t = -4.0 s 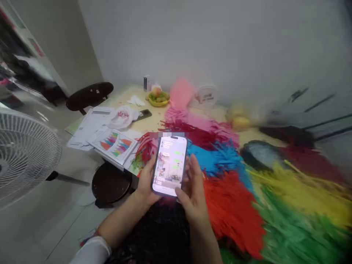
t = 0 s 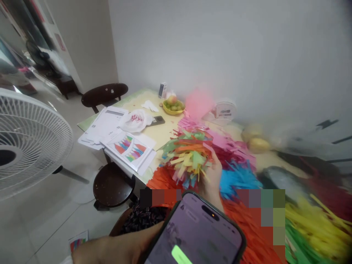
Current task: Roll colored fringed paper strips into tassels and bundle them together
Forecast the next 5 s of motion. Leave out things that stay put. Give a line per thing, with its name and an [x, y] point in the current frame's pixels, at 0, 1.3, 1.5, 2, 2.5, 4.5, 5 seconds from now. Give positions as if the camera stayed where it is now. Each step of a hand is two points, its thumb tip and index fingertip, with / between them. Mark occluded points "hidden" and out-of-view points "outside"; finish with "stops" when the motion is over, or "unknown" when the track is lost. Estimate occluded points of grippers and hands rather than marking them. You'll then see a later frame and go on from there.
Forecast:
smartphone: hidden [174, 141] [176, 121] [160, 116] [159, 119] stops
multicolored paper tassel bundle: [187, 155] [246, 192] [249, 193] [258, 195] [174, 170] [157, 192] [176, 205]
packaging bag with tassel picture: [130, 149] [130, 149] [130, 149] [130, 149] [130, 149] [140, 154] [150, 168]
right hand: [196, 156]/[202, 143] [223, 199]/[217, 189] [227, 199]/[222, 191] [212, 212]/[210, 200] [180, 166]/[168, 170] [150, 177]/[144, 177] [166, 189]/[156, 184]

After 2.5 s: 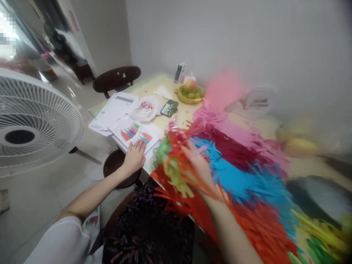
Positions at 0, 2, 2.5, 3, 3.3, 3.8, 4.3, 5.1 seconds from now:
multicolored paper tassel bundle: [177, 165] [159, 183] [175, 200] [213, 175] [238, 158] [213, 175] [213, 198] [209, 179]
packaging bag with tassel picture: [136, 136] [144, 144] [152, 159] [169, 171] [187, 159] [195, 205] [193, 212] [199, 195]
left hand: [142, 157]/[146, 146] [149, 164]/[157, 158] [131, 139]/[131, 134] [140, 160]/[144, 151] [159, 171]/[162, 161] [172, 207]/[173, 188] [176, 220]/[177, 200] [184, 200]/[178, 185]
right hand: [185, 161]/[172, 163] [154, 167]/[148, 166] [167, 181]/[158, 176] unknown

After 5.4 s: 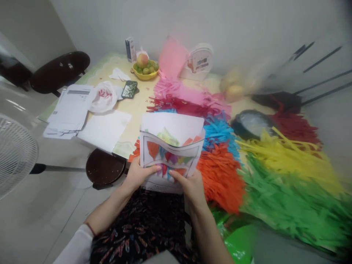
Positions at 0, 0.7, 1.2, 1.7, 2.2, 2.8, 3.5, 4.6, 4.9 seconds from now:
packaging bag with tassel picture: [168, 158] [167, 177] [160, 182] [159, 184] [158, 188] [161, 190] stops
left hand: [161, 166]/[157, 156] [157, 183]/[153, 170] [143, 154]/[146, 149] [143, 152]/[142, 141] [145, 155]/[148, 155] [153, 155]/[158, 154] [154, 158]/[159, 156] [152, 158]/[159, 156] [157, 160]/[164, 156]
right hand: [169, 169]/[171, 165] [191, 161]/[199, 152] [186, 163]/[187, 160] [183, 160]/[184, 150] [184, 162]/[179, 162] [183, 160]/[178, 159] [184, 163]/[181, 163] [186, 167]/[182, 165] [187, 166]/[182, 163]

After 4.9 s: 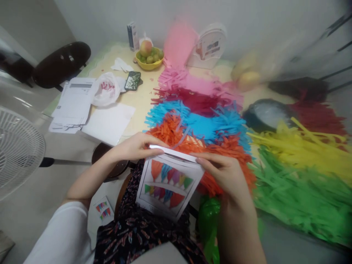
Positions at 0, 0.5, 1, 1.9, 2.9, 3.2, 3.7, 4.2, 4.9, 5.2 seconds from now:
packaging bag with tassel picture: [168, 183] [169, 186] [169, 186] [154, 182] [108, 167] [109, 164] [110, 164] [111, 166] [112, 168] [110, 170]
glossy white sticker sheet: [109, 122] [109, 122] [109, 122] [109, 122] [109, 122] [109, 122] [109, 122] [109, 122] [108, 127] [116, 132]
left hand: [163, 153]/[170, 149] [178, 157]/[182, 154] [165, 153]/[173, 153] [151, 171]/[159, 165] [118, 153]/[121, 154] [119, 152]/[122, 154] [120, 152]/[122, 154] [120, 154]/[122, 155] stops
right hand: [194, 159]/[189, 157] [194, 161]/[189, 157] [195, 162]/[190, 159] [179, 172]/[167, 166] [135, 143]/[130, 137] [137, 132]/[133, 125] [132, 138]/[126, 134] [118, 134]/[115, 131] [116, 131]/[113, 130] [129, 119]/[133, 115]

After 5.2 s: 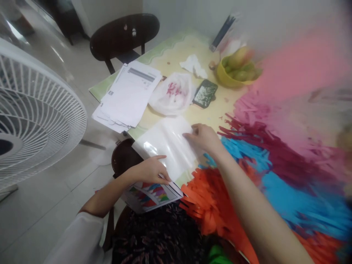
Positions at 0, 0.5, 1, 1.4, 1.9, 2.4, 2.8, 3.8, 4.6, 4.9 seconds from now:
packaging bag with tassel picture: [151, 195] [152, 195] [154, 193] [153, 193] [154, 193] [151, 190] [150, 189] [195, 224] stops
glossy white sticker sheet: [168, 147] [181, 146] [176, 147] stops
left hand: [170, 185]/[169, 185] [170, 187]/[170, 187] [175, 183]/[175, 182] [175, 181]/[175, 180] [174, 181]/[175, 180] [174, 179]/[175, 178] [175, 180]/[176, 178] [263, 237]/[275, 240] [269, 240]/[282, 240] [277, 248]/[286, 252]
right hand: [186, 134]/[191, 130] [209, 137]/[211, 136] [200, 138]/[202, 135] [190, 140]/[187, 133] [189, 135]/[182, 130] [187, 133]/[180, 129] [189, 132]/[182, 128] [295, 257]/[310, 239] [294, 250]/[283, 247] [297, 253]/[284, 249]

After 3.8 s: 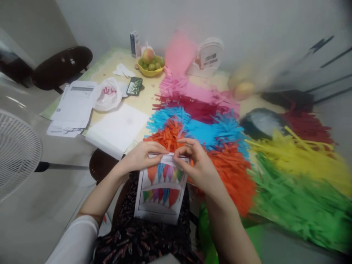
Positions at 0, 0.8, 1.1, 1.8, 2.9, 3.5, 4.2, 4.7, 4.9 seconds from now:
packaging bag with tassel picture: [161, 187] [162, 188] [162, 188] [104, 222] stops
orange fringed paper strip: hidden hidden hidden [194, 163] [200, 152] [161, 64] [207, 156] [211, 149] [211, 151]
left hand: [163, 157]/[171, 156] [168, 157]/[176, 154] [169, 158]/[176, 159] [133, 179]/[134, 174] [190, 145]/[192, 142] [162, 94]/[165, 92] [183, 148]/[190, 150] [187, 136]/[190, 139] [189, 143]/[187, 145]
right hand: [175, 157]/[177, 143] [180, 156]/[177, 158] [181, 156]/[177, 159] [213, 167]/[208, 162] [190, 172]/[186, 161] [206, 170]/[201, 161] [228, 161]/[212, 151] [231, 154]/[218, 145] [241, 158]/[221, 156]

